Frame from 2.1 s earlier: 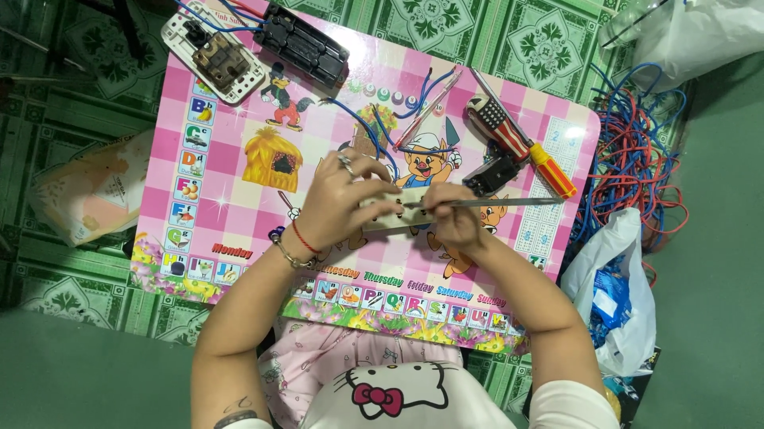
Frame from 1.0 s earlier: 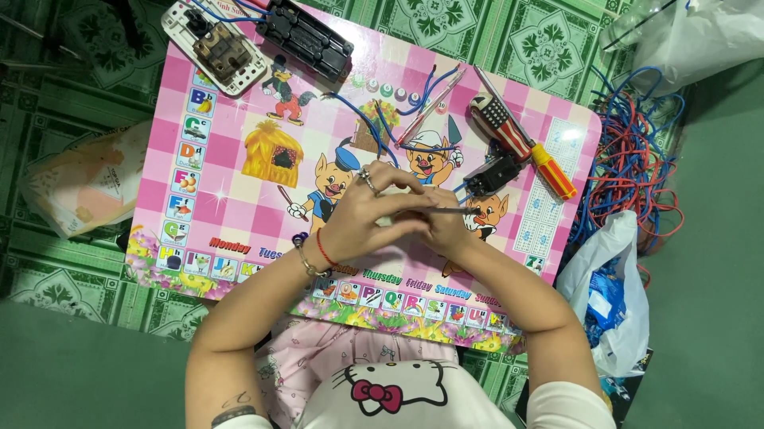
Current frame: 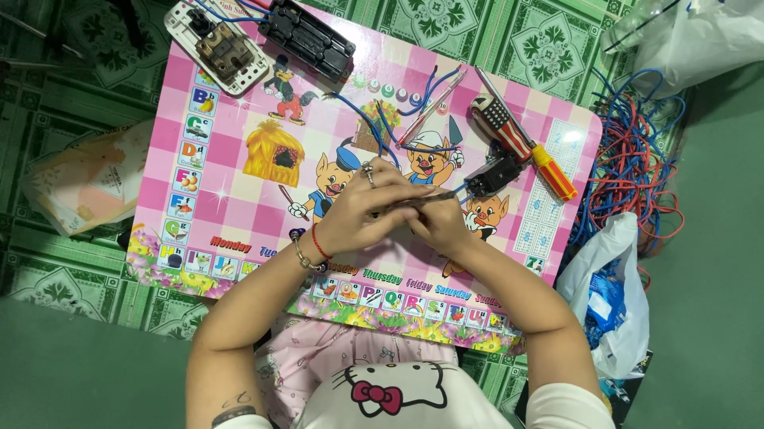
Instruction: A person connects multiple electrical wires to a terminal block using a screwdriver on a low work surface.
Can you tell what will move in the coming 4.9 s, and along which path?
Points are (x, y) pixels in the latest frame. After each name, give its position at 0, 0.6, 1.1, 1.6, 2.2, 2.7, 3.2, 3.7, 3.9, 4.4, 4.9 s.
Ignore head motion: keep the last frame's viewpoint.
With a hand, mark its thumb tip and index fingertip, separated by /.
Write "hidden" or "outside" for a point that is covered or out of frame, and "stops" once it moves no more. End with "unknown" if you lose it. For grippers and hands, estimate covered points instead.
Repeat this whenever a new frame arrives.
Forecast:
left hand: (415, 211)/(428, 191) (412, 208)/(424, 190) (413, 213)/(419, 202) (407, 208)/(422, 187) (407, 205)/(423, 190) (410, 212)/(422, 198) (406, 204)/(421, 195) (415, 220)/(427, 192) (403, 203)/(418, 192) (405, 207)/(415, 197) (405, 205)/(413, 197)

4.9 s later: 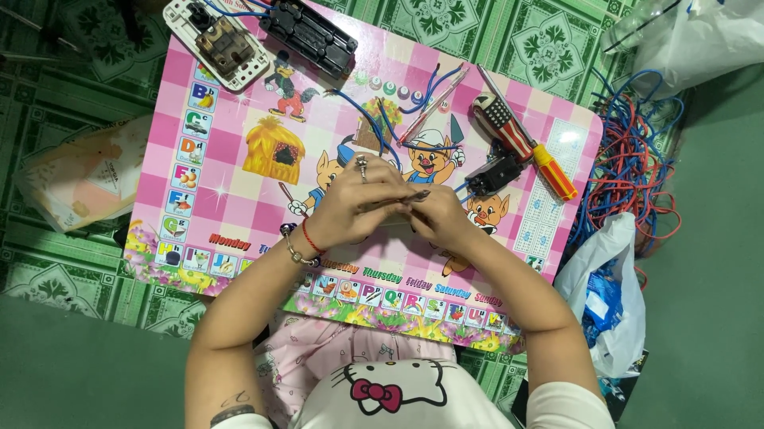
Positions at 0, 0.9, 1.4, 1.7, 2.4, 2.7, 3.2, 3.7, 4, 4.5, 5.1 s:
thin metal screwdriver: (417, 197) (429, 202) (432, 202) (507, 152) (450, 195) (434, 197) (451, 185) (466, 184) hidden hidden hidden
left hand: (407, 204)/(414, 195) (415, 209)/(423, 197) (416, 212)/(427, 189) (394, 198)/(417, 168) (397, 187)/(418, 173) (441, 219)/(445, 173) (441, 200)/(462, 181) (448, 202)/(486, 177) (447, 205)/(486, 184) (452, 186)/(489, 162) (460, 199)/(486, 183)
right hand: (397, 198)/(405, 210) (392, 205)/(406, 211) (397, 203)/(401, 206) (455, 170)/(447, 182) (413, 196)/(416, 200) (404, 205)/(411, 195) (411, 199)/(415, 195) (410, 199)/(424, 194) (412, 194)/(423, 187) (416, 201)/(421, 191) (412, 194)/(422, 177)

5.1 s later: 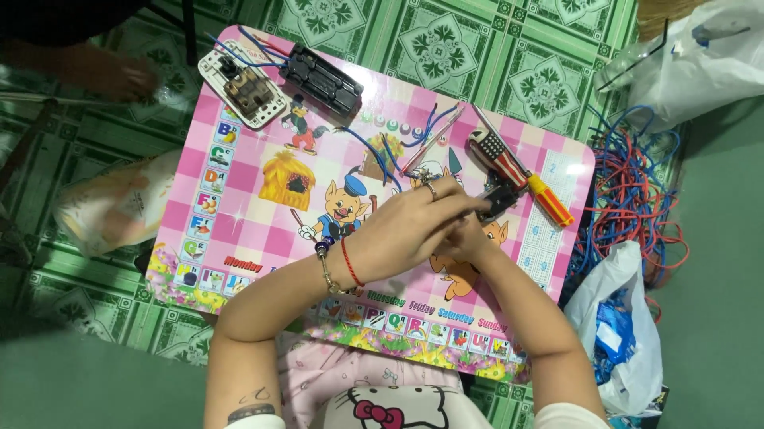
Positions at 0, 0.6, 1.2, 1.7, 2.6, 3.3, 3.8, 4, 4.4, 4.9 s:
left hand: (458, 220)/(480, 206) (450, 217)/(472, 203) (454, 224)/(481, 203) (458, 225)/(481, 207) (456, 218)/(470, 202) (456, 220)/(465, 201) (453, 231)/(458, 217) (451, 228)/(456, 217) (448, 235)/(464, 222) (460, 238)/(471, 226)
right hand: (423, 228)/(432, 213) (437, 223)/(441, 211) (419, 221)/(421, 212) (424, 225)/(410, 221) (425, 215)/(418, 209) (424, 213)/(418, 203) (420, 217)/(414, 206) (417, 218)/(411, 205) (423, 214)/(424, 208) (424, 218)/(418, 208)

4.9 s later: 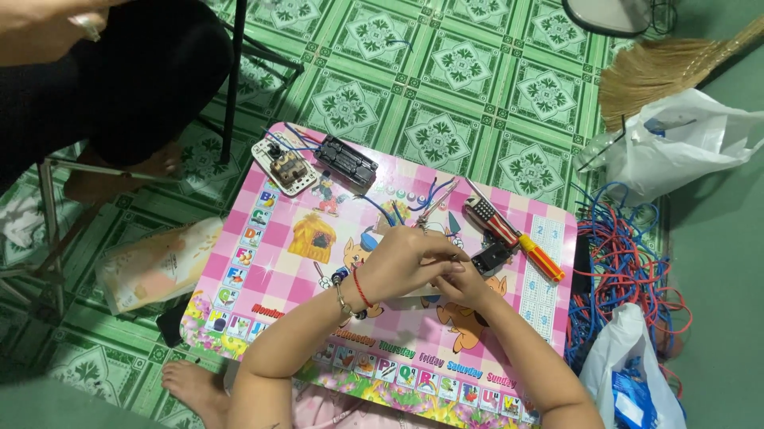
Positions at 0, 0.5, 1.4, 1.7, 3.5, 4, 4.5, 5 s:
left hand: (455, 267)/(462, 258) (453, 284)/(467, 279) (450, 294)/(458, 284) (457, 275)/(458, 266) unknown
right hand: (429, 276)/(424, 267) (424, 287)/(419, 279) (429, 302)/(413, 288) (426, 292)/(417, 293) (508, 206)/(495, 206) (512, 199)/(499, 202) (507, 200)/(495, 202) (500, 203)/(490, 211)

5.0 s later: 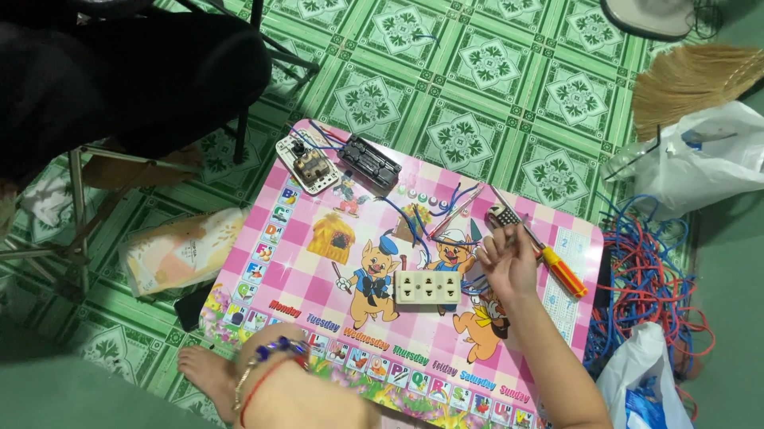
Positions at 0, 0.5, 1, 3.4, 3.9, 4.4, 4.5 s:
thin metal screwdriver: (510, 237) (491, 247) (480, 260) (464, 254) (469, 257) (464, 255) (461, 253)
right hand: (523, 225)/(512, 232) (480, 248)/(459, 252) (450, 264)/(444, 273) (438, 266)/(432, 270) (443, 268)/(434, 278) (437, 263)/(429, 274) (435, 261)/(429, 275)

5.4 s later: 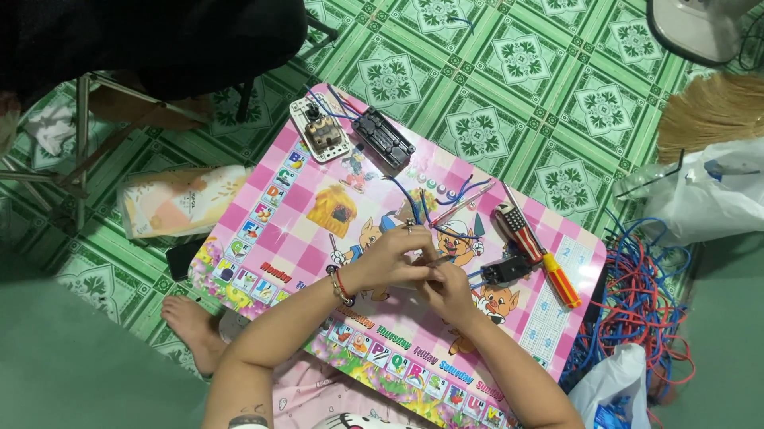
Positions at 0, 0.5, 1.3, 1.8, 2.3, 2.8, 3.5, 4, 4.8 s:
thin metal screwdriver: (439, 261) (441, 261) (452, 252) (454, 256) (450, 262) (445, 262) (443, 269) (448, 278) (455, 270)
left hand: (440, 273)/(430, 267) (441, 273)/(433, 268) (432, 263)/(442, 257) (433, 262)/(442, 258) (432, 267)/(434, 262) (434, 268)/(435, 259) (436, 273)/(431, 264) (439, 275)/(439, 270) (435, 271)/(439, 265)
right hand: (415, 271)/(423, 281) (417, 272)/(423, 279) (422, 274)/(430, 283) (426, 270)/(425, 275) (427, 274)/(428, 281) (430, 274)/(431, 285) (430, 278)/(431, 291) (420, 275)/(424, 282) (428, 283)/(425, 286)

